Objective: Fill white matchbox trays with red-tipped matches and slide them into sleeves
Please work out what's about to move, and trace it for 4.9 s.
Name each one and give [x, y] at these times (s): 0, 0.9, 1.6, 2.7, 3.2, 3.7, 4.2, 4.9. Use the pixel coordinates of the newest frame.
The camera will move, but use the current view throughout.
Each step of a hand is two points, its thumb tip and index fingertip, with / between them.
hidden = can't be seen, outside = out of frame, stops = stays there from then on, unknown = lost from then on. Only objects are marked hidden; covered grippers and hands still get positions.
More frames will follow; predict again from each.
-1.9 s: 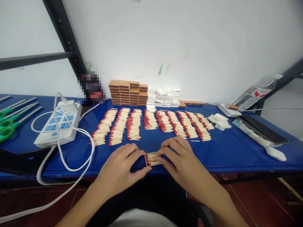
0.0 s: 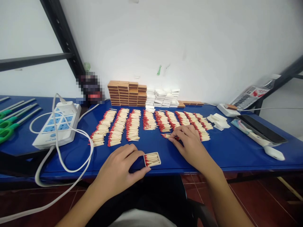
red-tipped match: hidden hidden hidden [170, 138] [169, 138] [153, 157] [152, 160] hidden
right hand: [172, 137]/[171, 139] [169, 136]/[169, 139] [164, 141]/[165, 143] [172, 136]/[172, 139] [171, 136]/[171, 138] [155, 156]/[157, 159] [156, 161]/[154, 163] [173, 128]/[172, 130]

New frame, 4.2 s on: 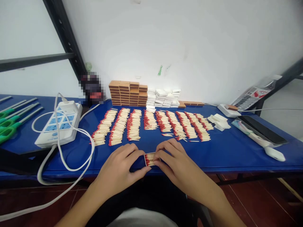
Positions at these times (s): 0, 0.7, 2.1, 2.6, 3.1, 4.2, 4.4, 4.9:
brown matchbox sleeve: hidden hidden [134, 84] [135, 85] [147, 97] [165, 151] [163, 152] [149, 165]
left hand: [147, 165]/[145, 157] [146, 163]/[146, 154] [144, 166]/[144, 156] [145, 164]/[145, 155] [145, 163]/[143, 154] [145, 159]/[145, 150] [145, 160]/[145, 150] [150, 178]/[145, 160]
right hand: [157, 160]/[155, 162] [174, 128]/[173, 130] [137, 90]/[134, 90] [138, 91]/[132, 90] [157, 101]/[144, 99] [163, 160]/[163, 147] [162, 160]/[161, 148] [148, 178]/[146, 159]

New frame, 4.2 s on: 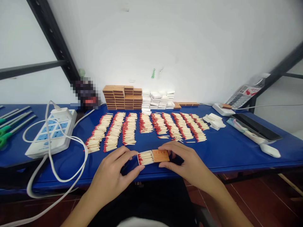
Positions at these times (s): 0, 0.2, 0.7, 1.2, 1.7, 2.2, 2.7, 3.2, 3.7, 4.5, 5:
brown matchbox sleeve: [160, 155] [159, 156] [145, 170] [189, 114] [186, 104] [184, 104] [184, 104] [183, 104] [182, 104] [184, 105] [184, 105]
white matchbox tray: hidden hidden hidden hidden hidden hidden hidden hidden hidden [212, 116] [149, 158]
left hand: [140, 165]/[140, 155] [140, 165]/[140, 155] [146, 184]/[140, 166] [144, 172]/[140, 163] [141, 167]/[140, 163] unknown
right hand: [159, 164]/[158, 151] [158, 165]/[157, 152] [143, 184]/[141, 165] [187, 119]/[186, 113] [186, 108]/[187, 105] [184, 109]/[185, 105] [174, 107]/[184, 101] [174, 107]/[184, 99] [173, 108]/[184, 100] [209, 117]/[217, 113] [152, 165]/[149, 151]

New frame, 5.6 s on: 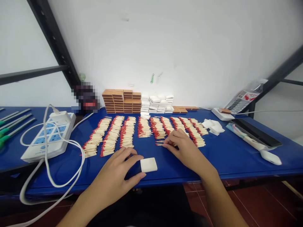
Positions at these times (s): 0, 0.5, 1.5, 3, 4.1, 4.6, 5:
red-tipped match: [160, 144] [155, 153] [149, 171] hidden hidden hidden hidden
red-tipped match: hidden hidden [159, 142] [147, 162] hidden hidden hidden
red-tipped match: hidden hidden hidden hidden [160, 141] [159, 145] [148, 162]
right hand: [164, 143]/[166, 146] [160, 151]/[163, 154] [164, 143]/[163, 144] [152, 160]/[152, 163] [163, 141]/[164, 143] [161, 144]/[163, 148] [152, 160]/[153, 164]

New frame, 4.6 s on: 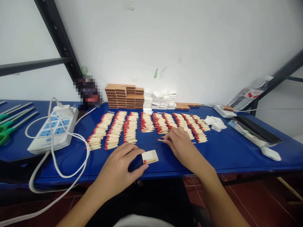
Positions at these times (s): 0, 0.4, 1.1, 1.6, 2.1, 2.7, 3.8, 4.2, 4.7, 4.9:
red-tipped match: [161, 140] [151, 155] [151, 160] hidden hidden hidden hidden hidden hidden hidden
red-tipped match: hidden hidden hidden [165, 136] [163, 142] [150, 158] hidden hidden hidden hidden
right hand: [164, 139]/[166, 143] [155, 154]/[156, 157] [153, 156]/[154, 160] [171, 137]/[169, 138] [166, 140]/[168, 144] [153, 156]/[155, 157] [153, 161]/[152, 165] [159, 140]/[158, 142] [165, 134]/[165, 137] [162, 136]/[164, 138]

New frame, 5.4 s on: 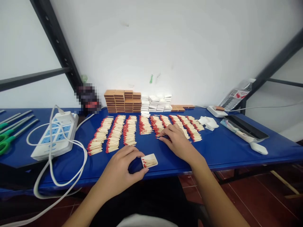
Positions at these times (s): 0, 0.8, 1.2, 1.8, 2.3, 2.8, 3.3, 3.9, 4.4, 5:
red-tipped match: [160, 138] [160, 139] [149, 151] hidden hidden hidden hidden hidden hidden hidden
red-tipped match: hidden hidden hidden hidden [164, 137] [158, 140] [146, 156] hidden hidden hidden
right hand: [161, 136]/[161, 138] [160, 137]/[160, 139] [151, 149]/[152, 151] [163, 136]/[164, 137] [166, 136]/[167, 137] [161, 137]/[161, 141] [149, 154]/[148, 158] [149, 155]/[147, 159] [154, 155]/[152, 157] [164, 135]/[163, 136]

